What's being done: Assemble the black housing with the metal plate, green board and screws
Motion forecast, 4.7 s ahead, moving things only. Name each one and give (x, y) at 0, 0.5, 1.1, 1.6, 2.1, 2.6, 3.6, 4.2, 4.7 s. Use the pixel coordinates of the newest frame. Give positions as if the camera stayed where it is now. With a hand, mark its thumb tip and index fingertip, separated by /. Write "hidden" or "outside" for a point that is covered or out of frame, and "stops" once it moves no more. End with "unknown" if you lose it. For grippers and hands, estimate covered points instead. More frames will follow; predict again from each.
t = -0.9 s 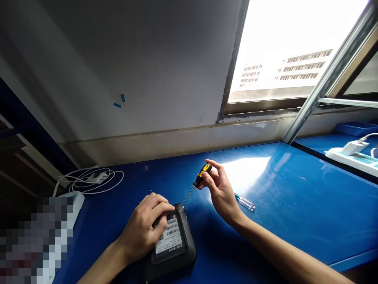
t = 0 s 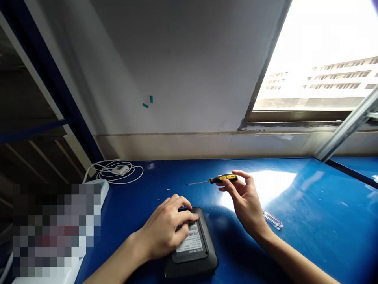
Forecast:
black and yellow screwdriver: (217, 180) (195, 192) (199, 189) (219, 186) (213, 201) (212, 202) (214, 202) (214, 199) (211, 190)
left hand: (184, 222)/(199, 221) (191, 228)/(201, 219) (205, 258)/(201, 221) (192, 224)/(194, 231) (190, 224)/(197, 233) (191, 226)/(198, 235) (192, 233)/(199, 240) (201, 268)/(214, 264) (211, 277)/(209, 265)
right hand: (225, 179)/(231, 174) (201, 194)/(212, 192) (206, 188)/(214, 185) (225, 175)/(222, 170) (214, 185)/(208, 177) (210, 186)/(205, 179) (210, 186)/(208, 179) (212, 183)/(211, 177) (213, 181)/(219, 178)

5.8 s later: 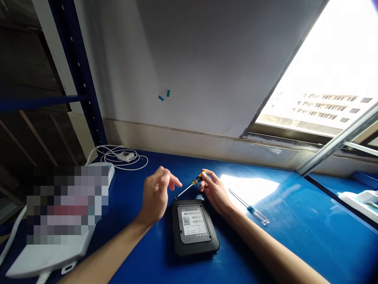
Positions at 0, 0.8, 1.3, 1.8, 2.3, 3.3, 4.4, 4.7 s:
black housing with labelled metal plate: (194, 226) (197, 227) (198, 228) (201, 227) (201, 227) (198, 216) stops
black and yellow screwdriver: (197, 181) (199, 196) (200, 196) (208, 189) (225, 186) (224, 185) (225, 184) (226, 188)
left hand: (169, 171)/(181, 190) (186, 226)/(192, 199) (182, 235)/(192, 199) (182, 234)/(192, 200) (188, 220)/(193, 201) (194, 248)/(200, 197) stops
right hand: (202, 173)/(201, 171) (204, 187)/(201, 180) (205, 188)/(201, 180) (215, 177)/(212, 174) (234, 175)/(234, 168) (232, 178)/(234, 169) (236, 177)/(234, 165) (231, 176)/(232, 168)

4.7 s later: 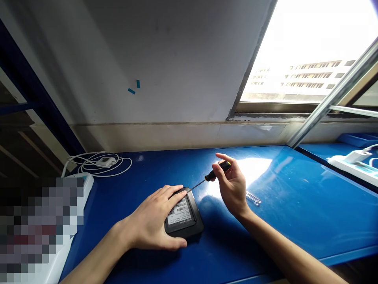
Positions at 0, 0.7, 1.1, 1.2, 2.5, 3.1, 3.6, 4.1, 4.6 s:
black housing with labelled metal plate: (181, 215) (180, 215) (181, 212) (181, 213) (179, 213) (180, 207) (181, 201) stops
left hand: (184, 249)/(187, 192) (184, 248)/(187, 193) (184, 244)/(188, 192) (184, 243)/(187, 191) (182, 244)/(188, 193) (183, 236)/(186, 191) (188, 224)/(176, 184) (185, 230)/(176, 183) (174, 232)/(177, 183)
right hand: (215, 163)/(216, 154) (222, 162)/(218, 152) (217, 160)/(220, 153) (216, 161)/(219, 153) (211, 166)/(211, 157) (215, 166)/(210, 154) (215, 166)/(216, 153) (223, 165)/(218, 153) (221, 164)/(216, 153)

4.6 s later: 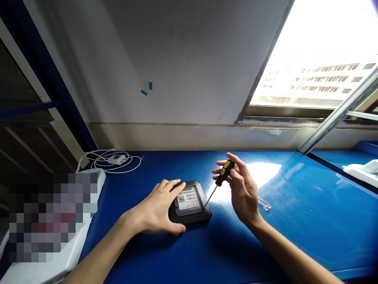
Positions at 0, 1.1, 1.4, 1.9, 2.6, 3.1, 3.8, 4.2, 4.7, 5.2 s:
black and yellow screwdriver: (220, 179) (210, 184) (210, 183) (209, 182) (208, 183) (208, 184) (209, 184) (208, 183) (210, 185) (219, 181)
left hand: (182, 231)/(185, 184) (192, 236)/(189, 185) stops
right hand: (232, 166)/(226, 155) (215, 176)/(221, 167) (214, 176)/(220, 167) (219, 175)/(218, 164) (223, 175)/(216, 162) (222, 173)/(216, 160) (218, 171)/(212, 165) (211, 173)/(211, 163) (212, 172)/(212, 171) (222, 168)/(220, 164)

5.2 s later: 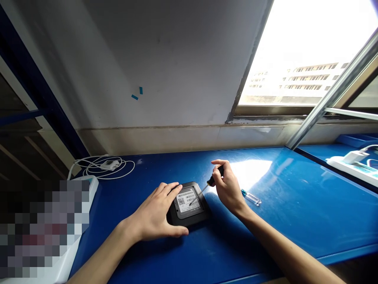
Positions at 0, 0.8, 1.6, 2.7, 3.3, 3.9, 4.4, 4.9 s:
black and yellow screwdriver: (211, 181) (211, 187) (206, 183) hidden hidden (207, 192) stops
clear blue-handled screwdriver: (246, 195) (246, 195) (246, 195) (246, 195) (246, 195) hidden hidden (206, 177)
left hand: (187, 234)/(184, 187) (180, 231)/(183, 187) (187, 231)/(185, 187) stops
right hand: (213, 167)/(212, 164) (200, 181)/(198, 174) (200, 181)/(194, 176) (191, 188)/(190, 181) (196, 181)/(194, 177) (224, 179)/(223, 184) (216, 173)/(215, 175) (207, 171)/(205, 166)

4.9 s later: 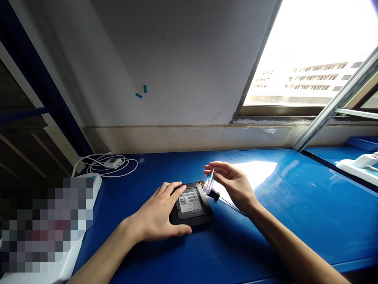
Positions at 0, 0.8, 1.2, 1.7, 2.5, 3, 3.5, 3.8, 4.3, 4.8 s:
black housing with labelled metal plate: (191, 205) (186, 200) (184, 198) (183, 199) (178, 198) (179, 196) (179, 198) (179, 199) (180, 201) (182, 205)
clear blue-handled screwdriver: (210, 178) (226, 184) (222, 178) (219, 183) (226, 195) (222, 185) (218, 189) (218, 183) (223, 188) (223, 189)
left hand: (190, 233)/(189, 187) (183, 224)/(184, 184) (182, 220)/(181, 182) (182, 220)/(180, 183) (184, 216)/(176, 180) (184, 212)/(177, 181) (185, 215)/(177, 182) (186, 217)/(178, 182) (184, 221)/(181, 184) (185, 227)/(184, 186)
right hand: (211, 172)/(209, 166) (204, 178)/(206, 186) (201, 178)/(217, 190) (197, 186)/(213, 195) (202, 188)/(210, 201) (212, 176)/(205, 195) (204, 187)/(208, 192) (207, 184)/(211, 193) (221, 174)/(214, 189) (217, 174)/(219, 189)

